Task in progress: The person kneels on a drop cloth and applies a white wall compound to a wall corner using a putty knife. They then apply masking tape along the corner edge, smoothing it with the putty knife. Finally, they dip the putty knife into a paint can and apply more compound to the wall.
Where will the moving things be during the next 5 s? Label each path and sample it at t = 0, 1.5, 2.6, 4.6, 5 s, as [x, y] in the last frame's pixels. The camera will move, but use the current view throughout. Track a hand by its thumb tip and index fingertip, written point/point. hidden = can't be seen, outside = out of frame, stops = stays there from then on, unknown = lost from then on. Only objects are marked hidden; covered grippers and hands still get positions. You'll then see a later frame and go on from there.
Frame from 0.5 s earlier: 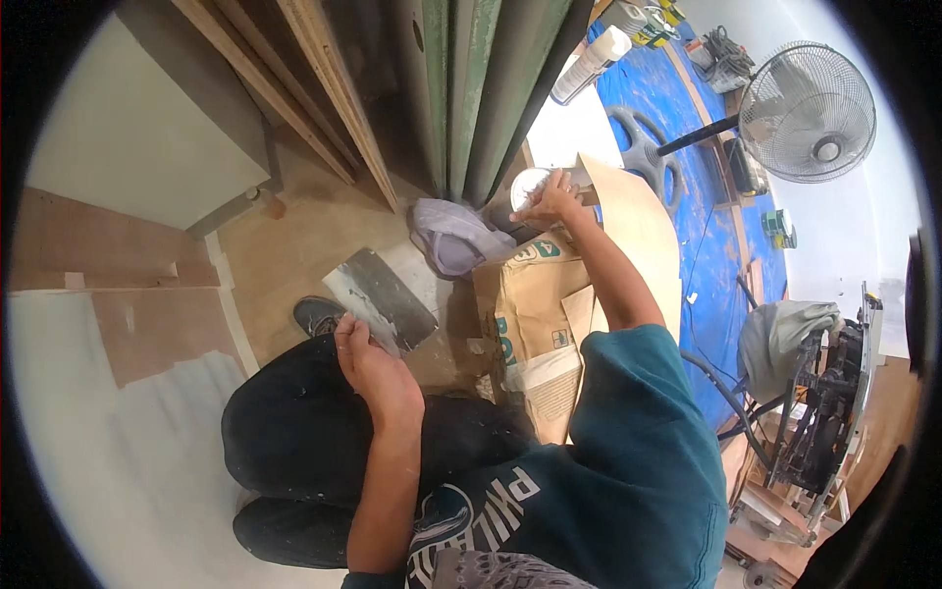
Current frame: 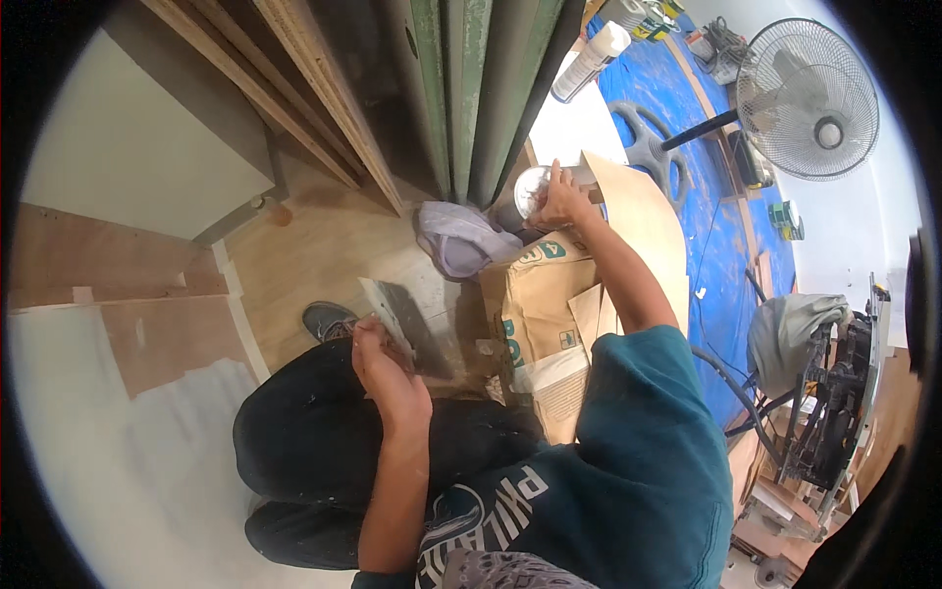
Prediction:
metal scraper blade: [391, 320] [410, 364] [206, 505] [227, 378] [216, 360]
round stained can lid: [534, 191] [351, 267] [136, 325] [395, 321] [418, 291]
silver paint can with stir stick: [525, 205] [539, 204] [634, 189] [299, 260] [299, 260]
left hand: [377, 323]/[385, 319] [346, 329]/[375, 329] [165, 450]/[198, 464] [214, 373]/[225, 364] [209, 382]/[208, 370]
right hand: [529, 225]/[563, 158] [563, 191]/[572, 182] [652, 165]/[649, 119] [369, 384]/[366, 285] [398, 337]/[405, 297]

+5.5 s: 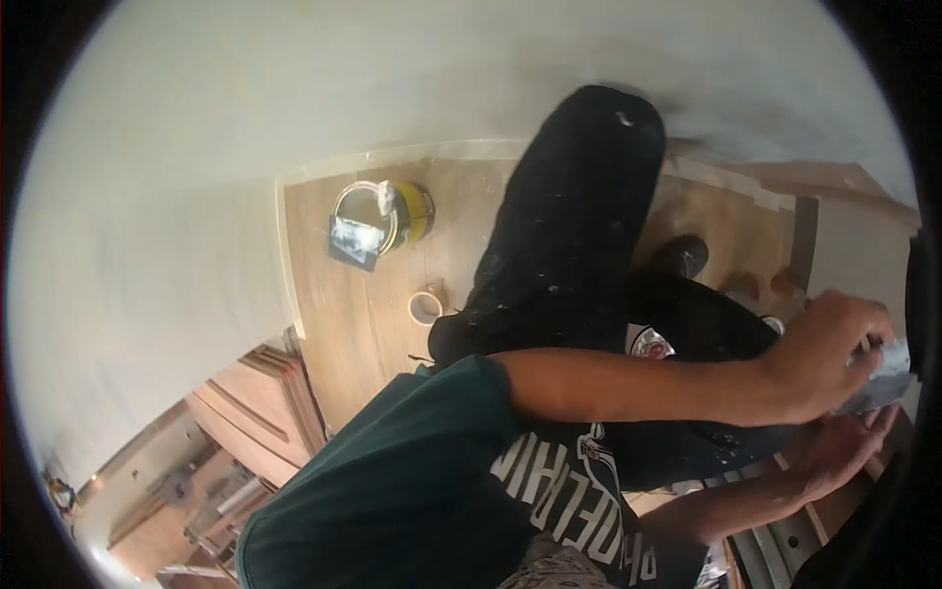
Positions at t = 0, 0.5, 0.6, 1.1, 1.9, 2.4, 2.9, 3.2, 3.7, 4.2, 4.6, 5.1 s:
metal scraper blade: [880, 377] [878, 385] [878, 398] [549, 257] [329, 226] [360, 239] [393, 264] [372, 243] [322, 258] [326, 247] [357, 252] [386, 244]
metal scraper blade smeared with white putty: [355, 243] [355, 243] [355, 243] [310, 231] [309, 297] [322, 283] [340, 233] [328, 237] [320, 281] [315, 285] [314, 303] [316, 269]
left hand: [869, 359]/[876, 335] [357, 267]/[377, 273] [348, 259]/[365, 264] [290, 242]/[295, 234] [291, 308]/[289, 296] [315, 298]/[306, 292] [325, 241]/[320, 239] [331, 238]/[335, 239] [323, 265]/[337, 271] [320, 274]/[337, 274] [300, 287]/[323, 295] [298, 264]/[302, 256]
right hand: [885, 423]/[885, 386] [859, 408]/[877, 374] [861, 410]/[879, 373] [581, 314]/[584, 280] [341, 237]/[344, 215] [357, 230]/[378, 196] [386, 259]/[411, 221] [384, 251]/[387, 227] [345, 271]/[333, 259] [351, 263]/[334, 246] [368, 243]/[371, 241] [392, 240]/[401, 221]

